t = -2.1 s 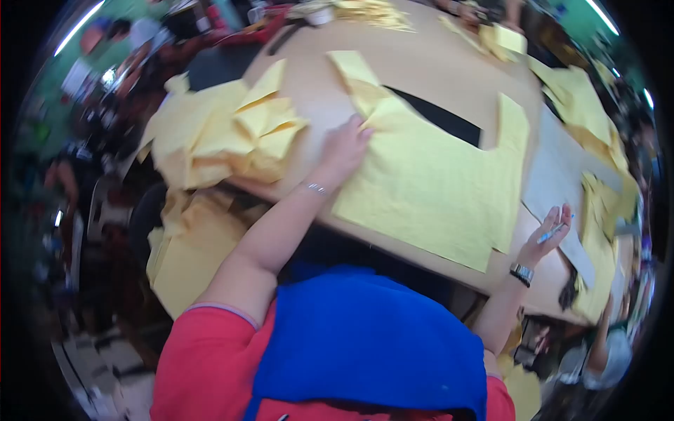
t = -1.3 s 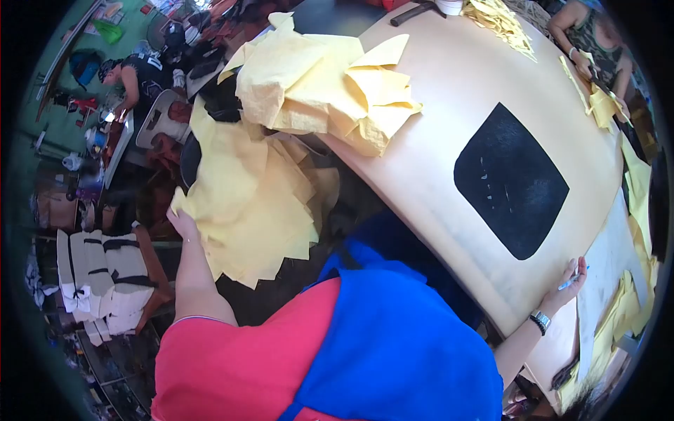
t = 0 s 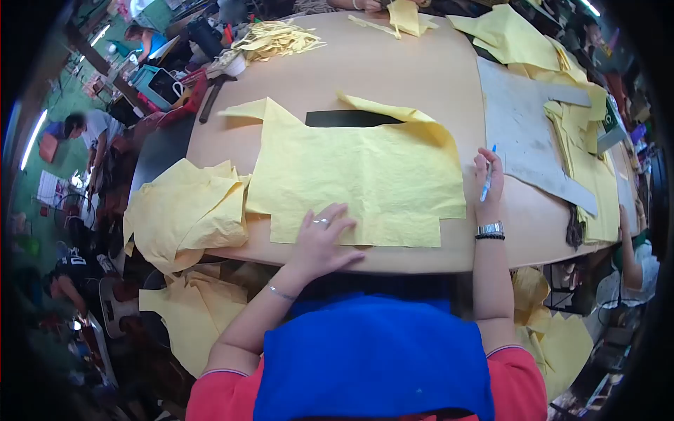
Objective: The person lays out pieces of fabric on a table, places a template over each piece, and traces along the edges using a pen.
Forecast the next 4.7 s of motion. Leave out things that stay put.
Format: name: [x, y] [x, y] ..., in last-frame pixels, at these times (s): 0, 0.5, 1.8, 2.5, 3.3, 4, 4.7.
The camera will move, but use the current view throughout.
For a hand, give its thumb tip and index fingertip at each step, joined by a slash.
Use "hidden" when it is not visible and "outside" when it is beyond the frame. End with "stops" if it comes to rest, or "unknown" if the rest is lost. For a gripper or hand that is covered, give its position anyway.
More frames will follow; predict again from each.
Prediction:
yellow fabric piece: [358, 179] [361, 177] [392, 170] [381, 84] [384, 194] [436, 96] [436, 96]
gray bag-shaped template: [521, 126] [521, 126] [521, 126] [521, 126] [522, 132] [511, 75] [389, 202]
blue ballpoint pen: [489, 174] [401, 235] [518, 99] [500, 138] [542, 187] [604, 149] [506, 203]
left hand: [359, 247]/[352, 223] [354, 241]/[347, 235] [274, 111]/[263, 113] [299, 132]/[303, 120] [311, 258]/[315, 251] [307, 219]/[309, 207] [293, 198]/[280, 177]
right hand: [476, 159]/[479, 152] [383, 245]/[391, 224] [487, 93]/[494, 88] [490, 139]/[487, 124] [541, 176]/[546, 184] [580, 75]/[577, 60] [481, 186]/[487, 169]

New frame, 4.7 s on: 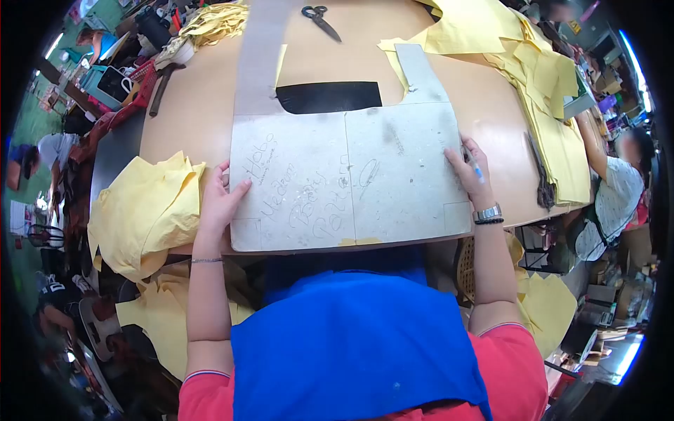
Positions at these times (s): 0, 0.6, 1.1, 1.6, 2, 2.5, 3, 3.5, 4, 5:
blue ballpoint pen: [474, 166] [461, 163] [459, 155] [474, 164] [475, 164] [472, 160] [470, 162] [470, 163] [473, 166] [406, 108]
left hand: [249, 180]/[234, 160] [254, 185]/[237, 165] [253, 184]/[233, 164] [310, 241]/[316, 218] [347, 274]/[352, 278] [346, 279]/[346, 279] [240, 178]/[233, 161] [240, 180]/[234, 161] [236, 179]/[234, 161] [334, 140]/[330, 109]
right hand: [446, 150]/[451, 133] [437, 156]/[453, 138] [443, 156]/[453, 142] [450, 153]/[456, 141] [453, 150]/[458, 141] [449, 153]/[457, 142] [450, 155]/[456, 141] [450, 157]/[457, 144] [449, 157]/[456, 144] [384, 106]/[380, 102]

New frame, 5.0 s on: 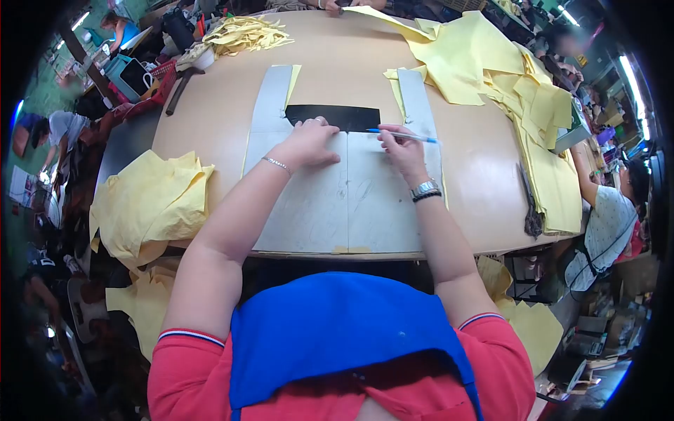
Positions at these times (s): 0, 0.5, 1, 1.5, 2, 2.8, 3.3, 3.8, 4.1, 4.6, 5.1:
gray bag-shaped template: [348, 189] [348, 189] [348, 189] [348, 189] [348, 189] [346, 194] [340, 193] [336, 193] [336, 193] [336, 193] [374, 215]
blue ballpoint pen: [402, 135] [378, 129] [423, 118] [432, 122] [377, 107] [439, 158] [438, 144] [308, 105] [307, 107] [385, 141] [491, 205]
left hand: [335, 159]/[334, 131] [335, 161]/[333, 133] [334, 162]/[333, 140] [296, 158]/[286, 135] [293, 153]/[284, 131] [263, 153]/[253, 127] [266, 153]/[255, 123] [269, 155]/[261, 126] [269, 155]/[261, 125] [269, 154]/[261, 125] [296, 167]/[272, 139]
right hand: [382, 132]/[380, 128] [355, 134]/[358, 134] [403, 113]/[403, 113] [413, 122]/[415, 124] [357, 103]/[355, 104] [422, 157]/[437, 149] [427, 132]/[434, 129] [289, 112]/[292, 113] [288, 115]/[292, 116] [369, 122]/[371, 115] [470, 188]/[471, 187]

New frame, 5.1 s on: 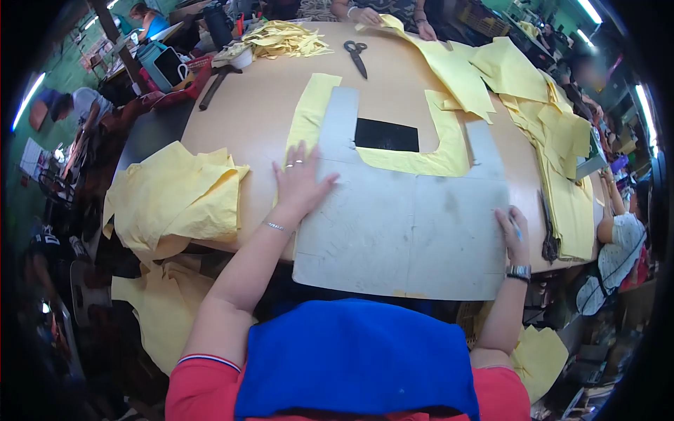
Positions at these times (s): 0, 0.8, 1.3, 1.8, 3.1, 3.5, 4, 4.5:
yellow fabric piece: [416, 162] [206, 208] [189, 324] [185, 306] stops
yellow fabric piece: [174, 197] [174, 197] [174, 197] [175, 199] [312, 143] [323, 164] [370, 214] [428, 21]
gray bag-shaped template: [405, 232] [509, 159] stops
blue ballpoint pen: [516, 228] [470, 205] [471, 207] [471, 209] [503, 203] [379, 202] [531, 182] [527, 37]
left hand: [336, 177]/[313, 146] [142, 172]/[141, 168] [155, 364]/[148, 368] [173, 222]/[154, 206] [293, 209]/[294, 182] [346, 210]/[343, 203] [256, 179]/[254, 170] outside
right hand: [498, 211]/[498, 210] [460, 192]/[466, 178] [461, 191]/[465, 181] [460, 193]/[464, 183] [495, 179]/[503, 171] [366, 209]/[367, 192] [501, 188]/[502, 169] [537, 24]/[537, 23]

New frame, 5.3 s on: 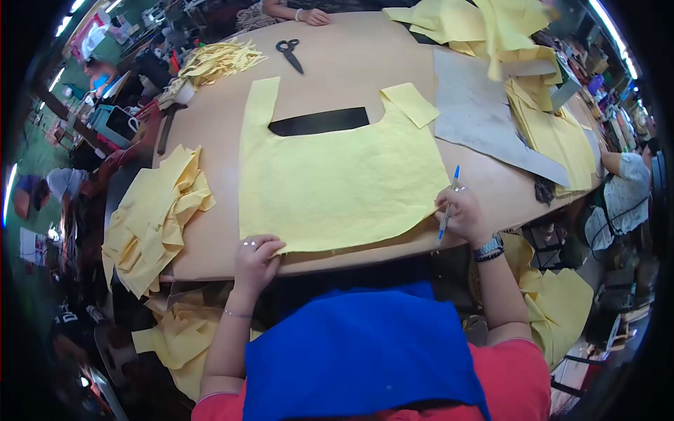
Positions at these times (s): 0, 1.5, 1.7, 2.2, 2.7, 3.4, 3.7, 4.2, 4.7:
gray bag-shaped template: [476, 107] [476, 107] [476, 107] [476, 107] [476, 107] [477, 104] [476, 92] [385, 96] [352, 190]
blue ballpoint pen: [449, 204] hidden hidden hidden hidden [521, 163] [529, 149] [557, 79] [466, 145]
left hand: [276, 255]/[279, 246] [343, 234]/[339, 223] [344, 236]/[340, 224] [341, 239]/[336, 226] [344, 241]/[338, 221] [354, 248]/[348, 217] [353, 247]/[347, 216] [257, 162]/[283, 143] [257, 193]/[241, 176]
right hand: [442, 206]/[443, 202] [461, 261]/[434, 250] [465, 254]/[441, 243] [515, 243]/[498, 232] [620, 189]/[611, 175] [519, 150]/[524, 158] [501, 118]/[505, 125] [489, 32]/[479, 17] [433, 142]/[438, 125]

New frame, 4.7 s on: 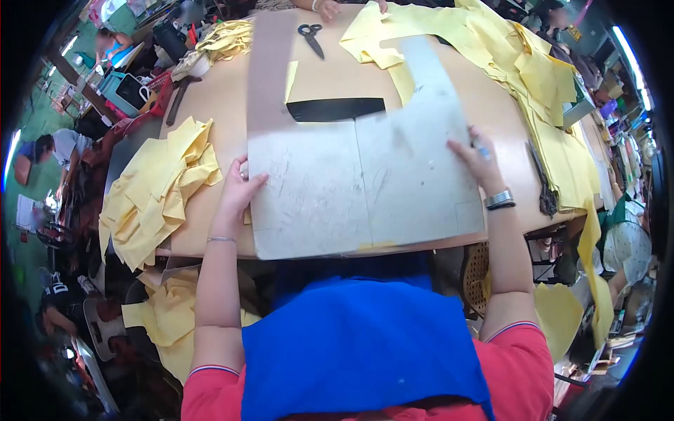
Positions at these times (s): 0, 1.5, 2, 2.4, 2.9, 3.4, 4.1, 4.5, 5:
gray bag-shaped template: [363, 179] [349, 176] [349, 177] [367, 178] [356, 177] stops
blue ballpoint pen: [480, 148] [462, 156] [463, 156] [460, 159] [476, 151] [409, 115] [378, 115] [430, 98] [434, 102]
left hand: [267, 172]/[252, 154] [264, 169]/[245, 153] [265, 170]/[246, 154] [260, 169]/[245, 152] [286, 153]/[274, 129] [341, 147]/[338, 120] [342, 151]/[340, 130] [323, 149]/[308, 128] unknown
right hand: [449, 141]/[455, 125] [444, 155]/[451, 144] [444, 154]/[452, 143] [445, 155]/[452, 146] [461, 128]/[452, 130] [389, 115]/[387, 111] [359, 120]/[362, 121] [409, 95]/[408, 93] [415, 102]/[417, 104]

